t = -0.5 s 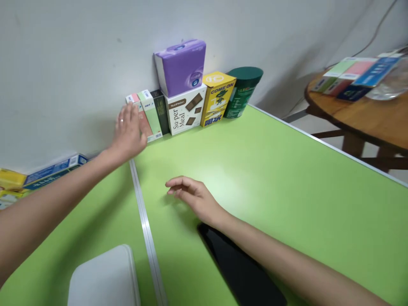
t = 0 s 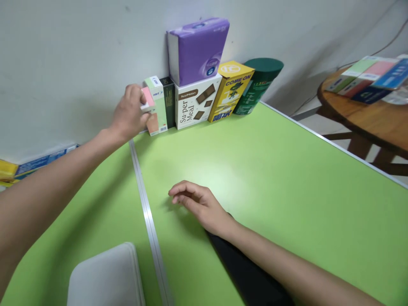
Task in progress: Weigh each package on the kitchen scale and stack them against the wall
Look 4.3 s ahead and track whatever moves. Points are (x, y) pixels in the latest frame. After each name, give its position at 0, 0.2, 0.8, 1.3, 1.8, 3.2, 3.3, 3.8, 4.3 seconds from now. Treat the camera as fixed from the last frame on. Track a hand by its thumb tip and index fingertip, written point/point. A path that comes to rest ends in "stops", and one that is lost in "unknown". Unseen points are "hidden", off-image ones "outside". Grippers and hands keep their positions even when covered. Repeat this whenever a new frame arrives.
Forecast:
pink toothpaste box: (149, 110) (140, 130) (103, 298) (109, 294) (51, 204) (29, 168) stops
left hand: (151, 116)/(147, 99) (140, 138)/(132, 108) outside/(49, 297) outside/(44, 299) (21, 233)/(8, 212) (66, 263)/(75, 266) outside (152, 146)/(160, 123) (159, 110)/(155, 91)
right hand: (177, 197)/(171, 197) (172, 207)/(167, 191) outside/(112, 283) outside/(129, 260) (68, 211)/(76, 187) (72, 287)/(70, 290) outside (160, 208)/(155, 197) (180, 198)/(176, 192)

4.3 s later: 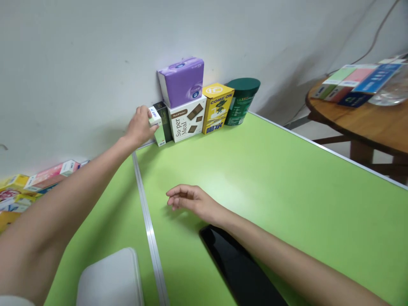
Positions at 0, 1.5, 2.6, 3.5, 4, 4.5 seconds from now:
light green toothpaste box: (157, 126) (112, 291) (58, 176) (47, 176) stops
left hand: (156, 129)/(152, 115) outside/(68, 298) (60, 192)/(48, 176) outside/(83, 293) unknown
right hand: (170, 202)/(169, 198) (139, 297)/(135, 261) (68, 175)/(70, 163) (60, 275)/(57, 278) (139, 300)/(134, 294) (163, 232)/(155, 230)

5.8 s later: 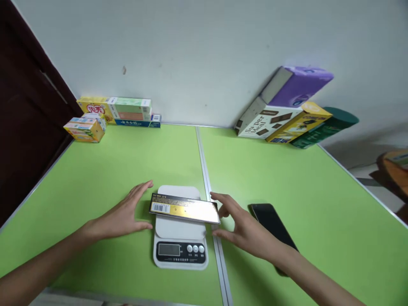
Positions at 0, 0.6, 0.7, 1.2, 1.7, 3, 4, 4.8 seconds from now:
black and silver toothpaste box: (185, 209) (162, 168) (153, 158) (134, 113) (129, 97) stops
purple tissue pack: (296, 87) (296, 87) (296, 87) (296, 87) (296, 87) (296, 87) (296, 90) (187, 202)
left hand: (149, 222)/(150, 182) (133, 166)/(135, 152) (123, 149)/(130, 148) (114, 111)/(116, 118) (114, 99)/(113, 104) (255, 194)/(239, 190) (287, 115)/(287, 78) (161, 251)/(153, 208)
right hand: (214, 228)/(209, 195) (182, 171)/(184, 163) (172, 151)/(173, 154) (146, 112)/(151, 117) (141, 97)/(149, 104) (248, 193)/(236, 193) (323, 109)/(326, 87) (222, 246)/(216, 212)

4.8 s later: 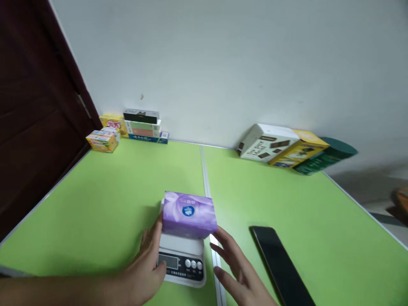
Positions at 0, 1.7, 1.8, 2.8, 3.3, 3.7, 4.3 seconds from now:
purple tissue pack: (188, 215) (131, 135) stops
white Super Meal box: (268, 144) (268, 144) (268, 144) (268, 144) (268, 144) (265, 139) (279, 157)
left hand: (160, 259)/(156, 216) (138, 149)/(125, 139) (138, 149)/(126, 140) (209, 215)/(206, 215) (272, 157)/(280, 143) (273, 138)/(277, 125) (269, 160)/(284, 143)
right hand: (219, 259)/(215, 226) (138, 142)/(139, 133) (138, 142)/(139, 133) (208, 218)/(196, 212) (280, 165)/(281, 150) (283, 142)/(289, 126) (291, 176)/(306, 155)

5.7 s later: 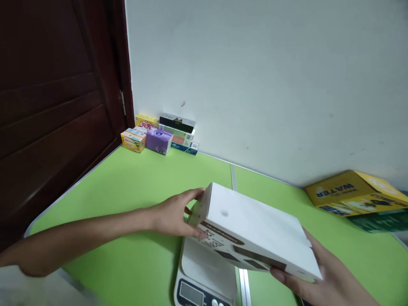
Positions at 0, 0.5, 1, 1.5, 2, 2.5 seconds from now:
white Super Meal box: (255, 234) (165, 157) (127, 138) (125, 138) (133, 137) hidden
left hand: (207, 241)/(212, 190) (148, 167)/(144, 153) (125, 150)/(111, 138) (127, 151)/(110, 140) (183, 214)/(192, 202) outside/(322, 285)
right hand: (269, 260)/(267, 215) (172, 170)/(180, 151) (132, 148)/(141, 133) (132, 150)/(143, 134) (183, 221)/(175, 217) outside

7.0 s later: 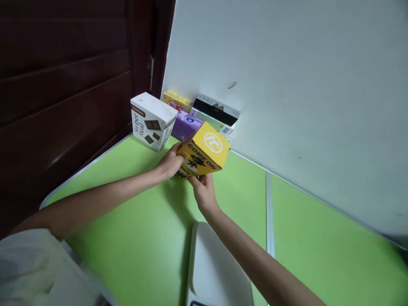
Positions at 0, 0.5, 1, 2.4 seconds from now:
yellow COME ON box: (203, 152) (192, 142) (183, 133) hidden

